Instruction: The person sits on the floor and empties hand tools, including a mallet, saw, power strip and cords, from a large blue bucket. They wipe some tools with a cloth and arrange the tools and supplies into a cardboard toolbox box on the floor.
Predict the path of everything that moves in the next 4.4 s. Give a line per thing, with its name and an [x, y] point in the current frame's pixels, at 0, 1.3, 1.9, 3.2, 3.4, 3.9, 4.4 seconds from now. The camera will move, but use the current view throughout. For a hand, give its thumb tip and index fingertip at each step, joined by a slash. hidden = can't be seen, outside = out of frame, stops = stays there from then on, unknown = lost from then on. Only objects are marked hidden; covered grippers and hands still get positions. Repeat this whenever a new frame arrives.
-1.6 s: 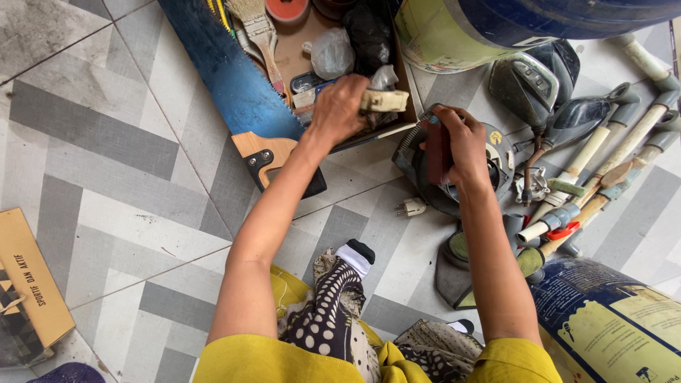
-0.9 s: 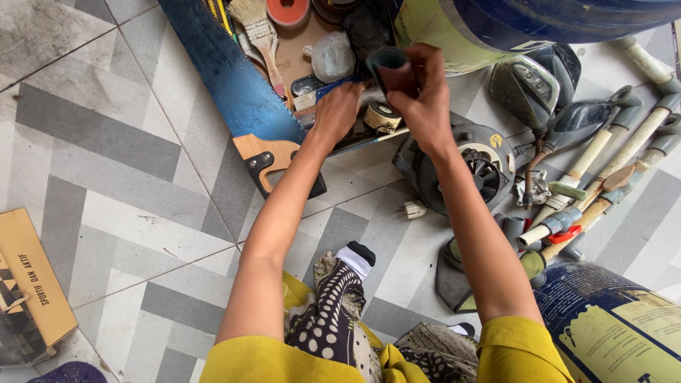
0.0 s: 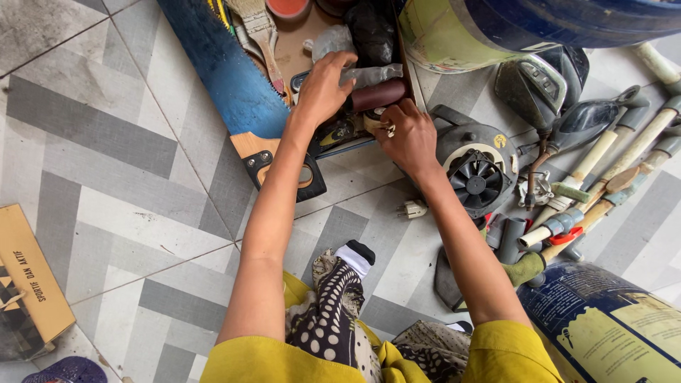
blue-bladed hand saw: [240, 94] [288, 58] [327, 18] [427, 32] stops
left hand: [353, 82]/[353, 57] [243, 41]/[238, 32] [291, 1]/outside outside outside outside outside
right hand: [381, 128]/[388, 123] [349, 168]/[355, 153] [397, 149]/[409, 135] [590, 332]/[586, 328] [565, 317]/[553, 300] [557, 295]/[550, 281] [618, 375]/[612, 349]

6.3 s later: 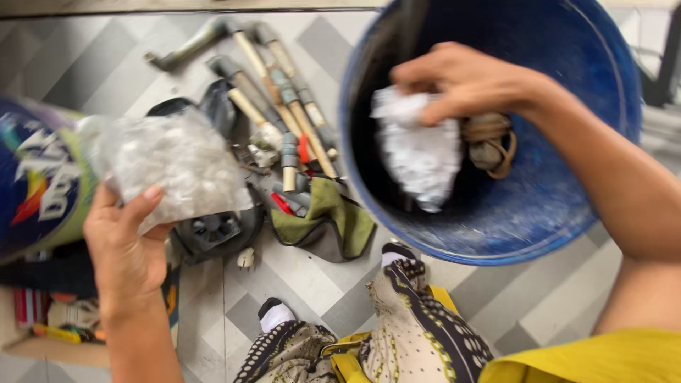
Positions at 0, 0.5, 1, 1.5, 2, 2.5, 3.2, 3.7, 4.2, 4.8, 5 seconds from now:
blue-bladed hand saw: [53, 272] [53, 272] [53, 272] [53, 272] [53, 272] [53, 272] [112, 350] [139, 334] [133, 346] stops
flat clear bag of small white parts: [170, 165] [276, 229] [175, 258] [269, 259] [261, 280] stops
knotted plastic bag of white clips: [418, 147] [337, 191] [243, 242] [139, 298] [220, 215] [251, 184] [259, 191] [222, 222] [171, 252] [113, 287] [136, 271]
left hand: [158, 194]/[138, 157] [291, 226]/[269, 203] [213, 252]/[188, 236] [285, 255]/[278, 240] [258, 246]/[255, 248] [193, 278]/[197, 275] [217, 343]/[219, 331] [209, 337]/[207, 356] [190, 339]/[179, 346] [195, 261]/[192, 257] [147, 266]/[133, 267]

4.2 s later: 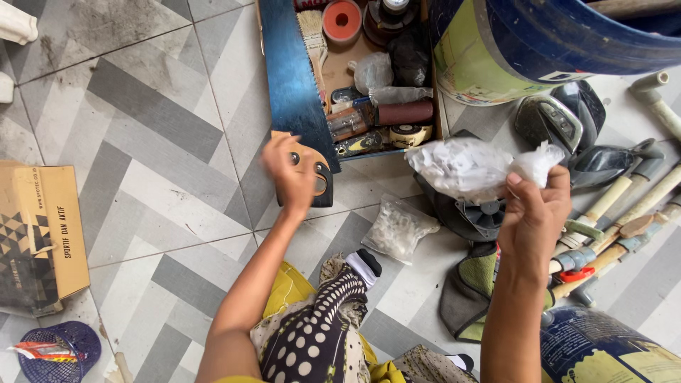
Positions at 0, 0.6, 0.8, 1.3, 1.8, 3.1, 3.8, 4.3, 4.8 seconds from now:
knotted plastic bag of white clips: [473, 168] [429, 107] [445, 128] [465, 160] [462, 167] [451, 142] [339, 34] [360, 66] hidden
small white solder spool: [395, 6] [395, 6] [395, 6] outside [336, 6] [389, 2] [389, 2] hidden hidden
orange tape roll: [342, 20] [342, 20] [342, 20] [342, 20] [342, 20] hidden [390, 16] hidden hidden
left hand: [309, 153]/[298, 142] [355, 102]/[354, 94] [347, 50]/[342, 30] [394, 28]/outside [346, 34]/outside unknown
right hand: [516, 175]/[539, 160] [473, 110]/[496, 92] [489, 136]/[513, 118] [502, 172]/[528, 158] [497, 178]/[521, 165] [485, 151]/[507, 139] [363, 32]/[363, 33] [401, 191]/[401, 181] [399, 210]/[407, 206]

